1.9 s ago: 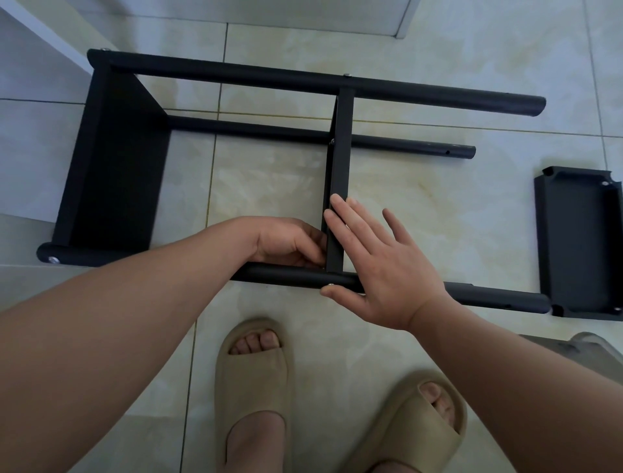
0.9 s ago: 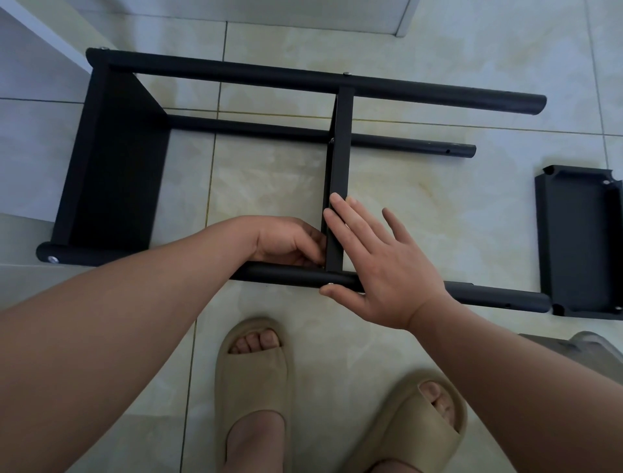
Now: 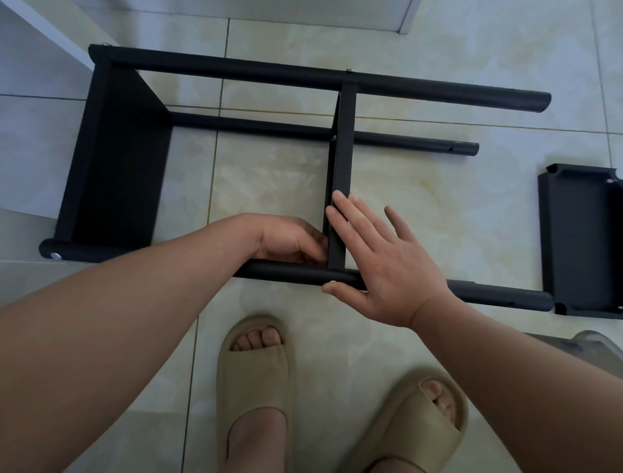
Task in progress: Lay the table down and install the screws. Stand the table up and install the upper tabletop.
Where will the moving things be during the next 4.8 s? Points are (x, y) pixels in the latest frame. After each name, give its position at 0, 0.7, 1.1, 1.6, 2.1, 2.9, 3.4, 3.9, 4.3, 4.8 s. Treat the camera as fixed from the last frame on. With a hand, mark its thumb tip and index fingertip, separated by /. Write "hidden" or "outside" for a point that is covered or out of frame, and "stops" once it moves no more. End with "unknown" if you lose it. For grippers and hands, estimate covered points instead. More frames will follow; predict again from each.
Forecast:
black table frame with shelves: (342, 167) (342, 167) (342, 167) (342, 167) (342, 167) (342, 167) (342, 167) (341, 172) (358, 132) outside
left hand: (323, 264)/(334, 267) (320, 264)/(331, 264) (323, 262)/(331, 267) (324, 265)/(329, 268) (323, 263)/(329, 266) (306, 248)/(306, 254) (345, 156)/(359, 136) (368, 95)/(386, 75) outside unknown
right hand: (324, 279)/(334, 207) (324, 279)/(334, 208) (324, 279)/(334, 208) (324, 279)/(334, 208) (325, 279)/(335, 208) (322, 281)/(331, 207) (405, 266)/(409, 217) (423, 296)/(432, 289) (524, 251)/(509, 213) unknown

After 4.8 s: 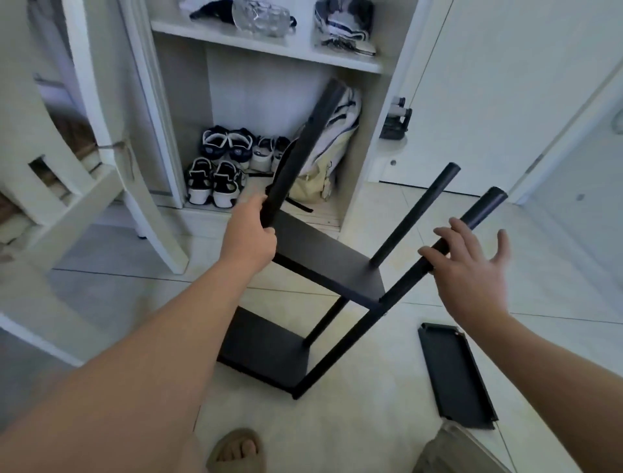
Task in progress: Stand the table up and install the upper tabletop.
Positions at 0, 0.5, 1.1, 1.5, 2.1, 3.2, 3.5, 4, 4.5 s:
black table frame with shelves: (321, 265) (322, 261) (307, 269) stops
black tray-shaped tabletop: (456, 375) (456, 375) (456, 375) (456, 375) (456, 375) (453, 376) (449, 375) (444, 368) (511, 332)
left hand: (268, 226)/(271, 199) (265, 252)/(265, 230) (244, 268)/(240, 248) (243, 272)/(236, 251) (288, 330)/(262, 317) (442, 400)/(422, 389) (448, 390)/(431, 391) (432, 371)/(428, 371) (502, 349)/(491, 348)
right hand: (452, 272)/(436, 256) (430, 236)/(466, 210) (397, 265)/(403, 256) (391, 269)/(399, 259) (402, 330)/(410, 288) (484, 404)/(489, 394) (474, 397)/(485, 390) (477, 384)/(472, 388) (577, 349)/(551, 348)

